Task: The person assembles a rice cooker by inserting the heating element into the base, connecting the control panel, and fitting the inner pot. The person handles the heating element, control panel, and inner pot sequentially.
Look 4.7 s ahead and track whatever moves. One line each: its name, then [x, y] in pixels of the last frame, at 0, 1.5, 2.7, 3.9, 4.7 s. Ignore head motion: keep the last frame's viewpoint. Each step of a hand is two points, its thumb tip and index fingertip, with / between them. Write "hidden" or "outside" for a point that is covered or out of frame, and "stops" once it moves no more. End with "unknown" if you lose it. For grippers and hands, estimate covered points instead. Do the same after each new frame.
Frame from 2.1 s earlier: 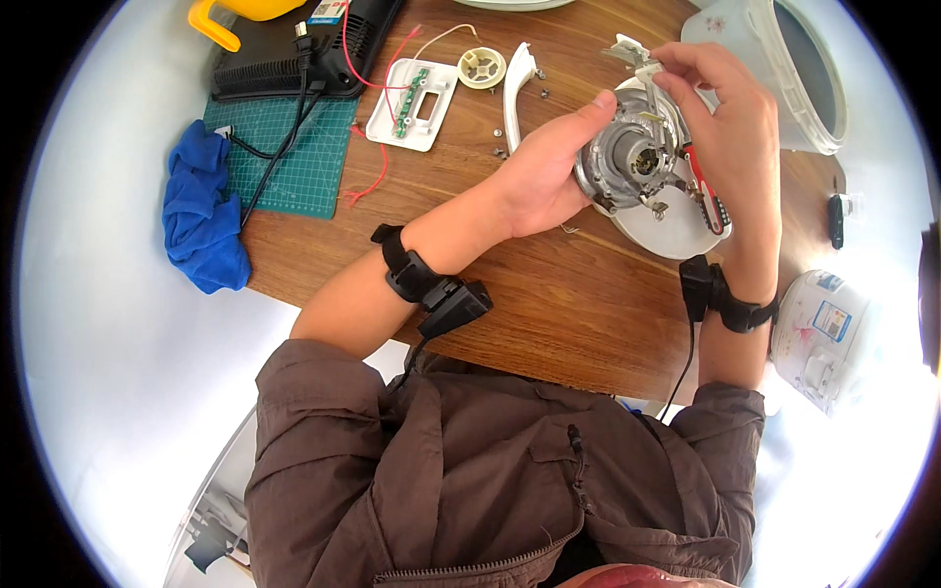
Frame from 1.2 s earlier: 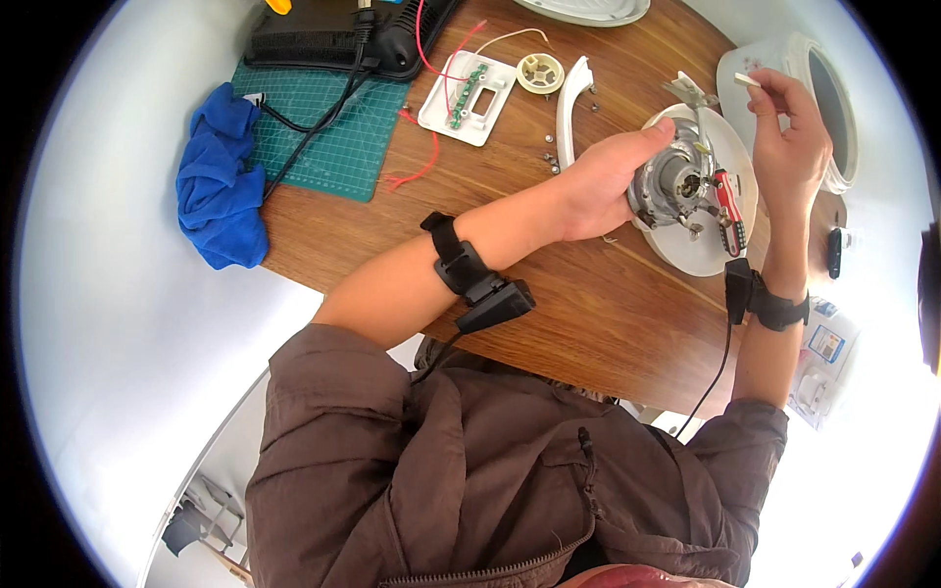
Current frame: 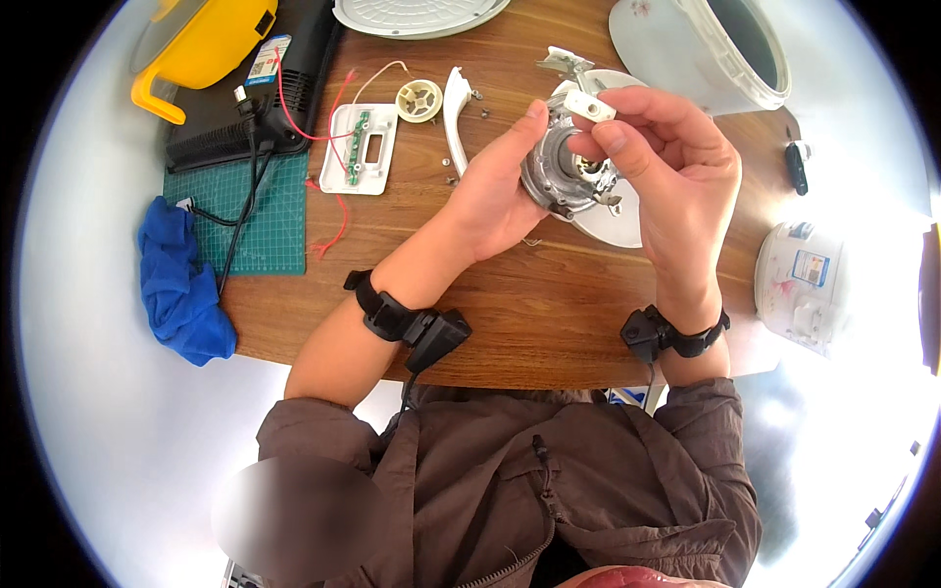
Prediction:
round metal heating element with lever: [570, 162] [571, 151] [564, 150] [545, 153] [582, 186]
small white ceramic piece: [590, 106] [675, 98] [663, 107] [651, 118] [638, 95]
left hand: [534, 105]/[590, 116] [500, 97]/[579, 107] [489, 97]/[568, 106] [476, 92]/[546, 86] [513, 101]/[592, 129]
right hand: [601, 128]/[602, 94] [685, 114]/[690, 87] [678, 119]/[683, 104] [669, 128]/[672, 112] [663, 99]/[642, 91]

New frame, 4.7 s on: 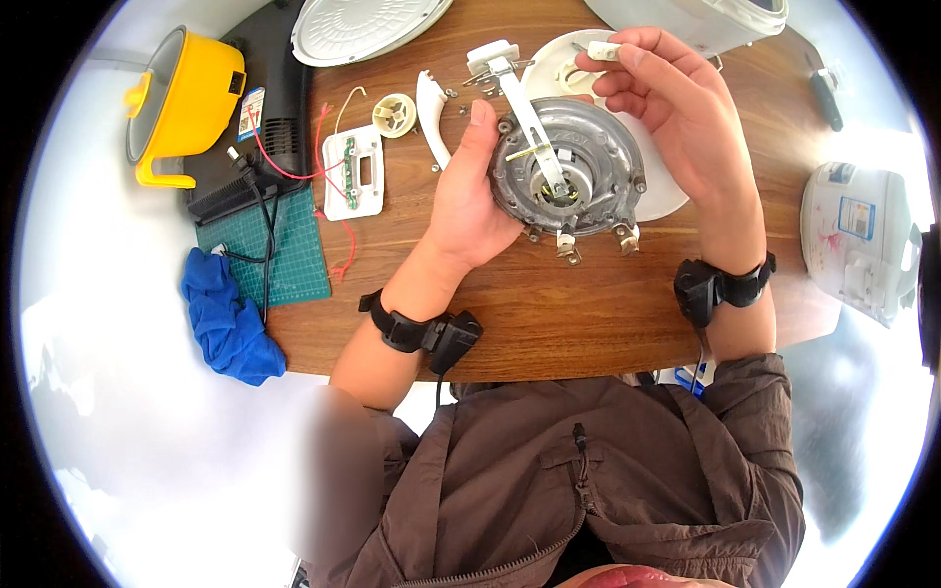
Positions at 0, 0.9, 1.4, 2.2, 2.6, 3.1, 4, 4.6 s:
round metal heating element with lever: [568, 166] [575, 195] [572, 193] [582, 186] [569, 180] [526, 169] [376, 73] [419, 61]
small white ceramic piece: [604, 51] [564, 112] [557, 108] [635, 36] [688, 66] [705, 105] hidden hidden
red and black screwdriver: [651, 120] [651, 120] [651, 120] [651, 120] [651, 120] [651, 120] [655, 101] [674, 99]
left hand: [469, 98]/[568, 101] [513, 117]/[569, 120] [503, 111]/[566, 112] [512, 111]/[585, 107] [479, 101]/[557, 90] [442, 105]/[503, 68] [285, 63]/[328, 22] [323, 43]/outside
right hand: [633, 49]/[608, 46] [591, 127]/[584, 110] [574, 128]/[571, 109] [647, 39]/[637, 13] [713, 75]/[699, 43] [720, 103]/[716, 82] [644, 123]/[656, 97] [687, 103]/[665, 78]

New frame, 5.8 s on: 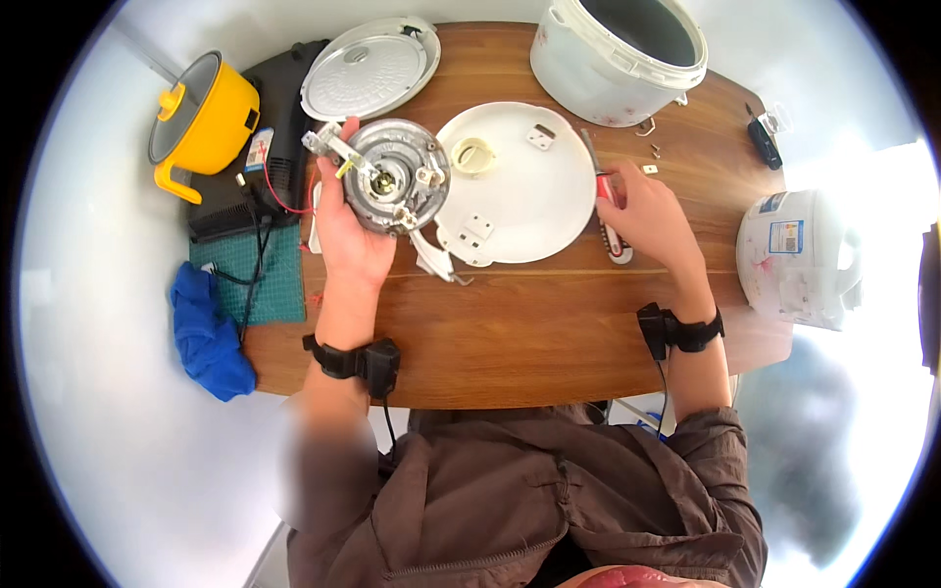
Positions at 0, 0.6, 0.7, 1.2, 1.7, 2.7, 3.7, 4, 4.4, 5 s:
round metal heating element with lever: [394, 176] [398, 184] [397, 184] [404, 183] [408, 181] [391, 177] [399, 170] [414, 165] [415, 166] [400, 174]
red and black screwdriver: [607, 201] [620, 170] [620, 170] [620, 170] [620, 170] hidden hidden hidden hidden hidden
white rice cooker body shell: [617, 56] [617, 56] [617, 56] [616, 36] [622, 21] [630, 86] hidden hidden hidden hidden
left hand: [321, 159]/[355, 124] [331, 164]/[364, 130] [330, 165]/[364, 130] [336, 165]/[370, 130] [338, 161]/[375, 126] [318, 166]/[346, 127] [325, 164]/[367, 126] [332, 162]/[394, 129] [329, 161]/[392, 120] [341, 162]/[387, 120]
right hand: [607, 199]/[614, 175] [626, 152]/[631, 125] [632, 107]/[649, 70] [581, 68]/[612, 52] [646, 28]/[686, 14] [738, 148]/[717, 113] unknown

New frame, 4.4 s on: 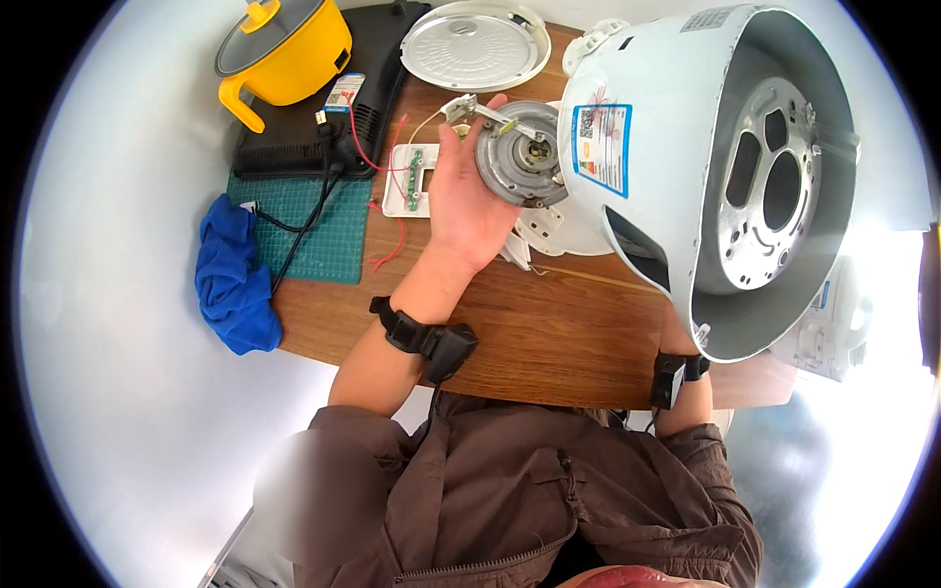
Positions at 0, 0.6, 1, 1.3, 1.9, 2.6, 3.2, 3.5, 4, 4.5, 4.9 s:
round metal heating element with lever: [526, 153] [513, 157] [504, 143] [504, 140] [510, 144] hidden hidden hidden hidden hidden [606, 140]
white rice cooker body shell: hidden hidden hidden hidden [715, 149] [720, 159] [683, 144] [683, 136] [676, 138] [640, 150] [613, 188]
left hand: [441, 122]/[510, 102] [462, 126]/[508, 101] [441, 126]/[464, 90] [509, 170]/[456, 92] [527, 176]/[467, 97] [615, 197]/[603, 139] [631, 208]/[625, 156] [634, 207]/[626, 155] [624, 214]/[615, 160] [614, 227]/[601, 171] [627, 225]/[612, 168]

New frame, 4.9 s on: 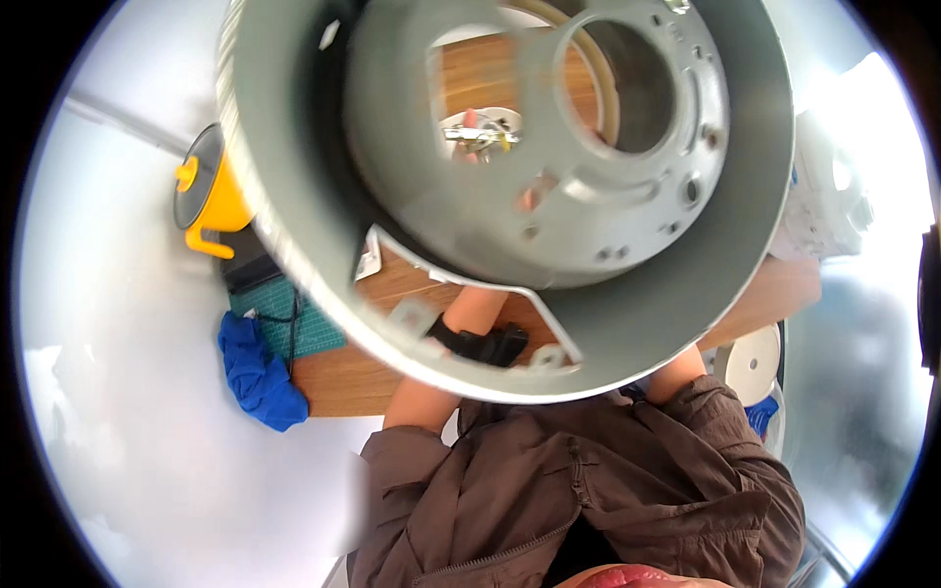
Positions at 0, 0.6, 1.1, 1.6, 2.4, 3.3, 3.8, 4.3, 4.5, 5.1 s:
round metal heating element with lever: [485, 137] [499, 140] [512, 144] [512, 145] [505, 151] [494, 151] [488, 152] [492, 161] [487, 163] [496, 178]
white rice cooker body shell: [507, 176] [574, 69] [655, 46] [648, 57] [610, 69] [569, 83] [578, 73] [599, 73] stops
left hand: [543, 202]/[505, 158] [541, 173]/[500, 134] [513, 183]/[467, 125] [514, 182]/[462, 126] [510, 187]/[458, 135] [530, 171]/[483, 132] [504, 181]/[455, 131] [495, 184]/[449, 143] [485, 185]/[449, 148] [482, 196]/[487, 176]
right hand: [636, 174]/[602, 152] [622, 129]/[583, 102] [672, 99]/[654, 83] [674, 112]/[647, 88] [644, 120]/[626, 100] [625, 129]/[582, 107] [634, 121]/[591, 99] [649, 126]/[615, 102] [649, 127]/[613, 103] [644, 135]/[618, 111]

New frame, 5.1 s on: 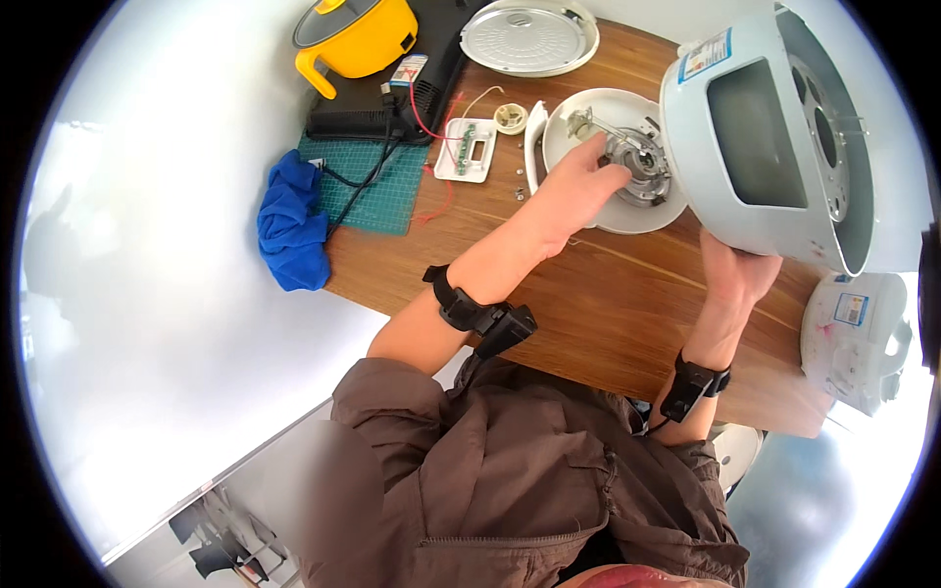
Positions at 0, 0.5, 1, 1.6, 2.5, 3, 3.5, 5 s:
white rice cooker body shell: [766, 140] [768, 142] [764, 144] [763, 141] [824, 51] [795, 44] [805, 58] [720, 8]
white control panel with wires: [466, 150] [466, 150] [467, 147] [437, 103] outside [626, 6] [634, 2] outside
left hand: [628, 171]/[636, 157] [512, 162]/[490, 131] [483, 179]/[438, 137] [444, 145]/[402, 92] [632, 29]/outside [632, 66]/outside [627, 66]/[660, 3] [693, 59]/outside
right hand: [776, 209]/[768, 177] [776, 213]/[770, 182] [783, 216]/[770, 182] [781, 213]/[768, 182] [843, 138]/[834, 99] [821, 127]/[811, 90] [826, 138]/[820, 106] [757, 71]/[725, 35]

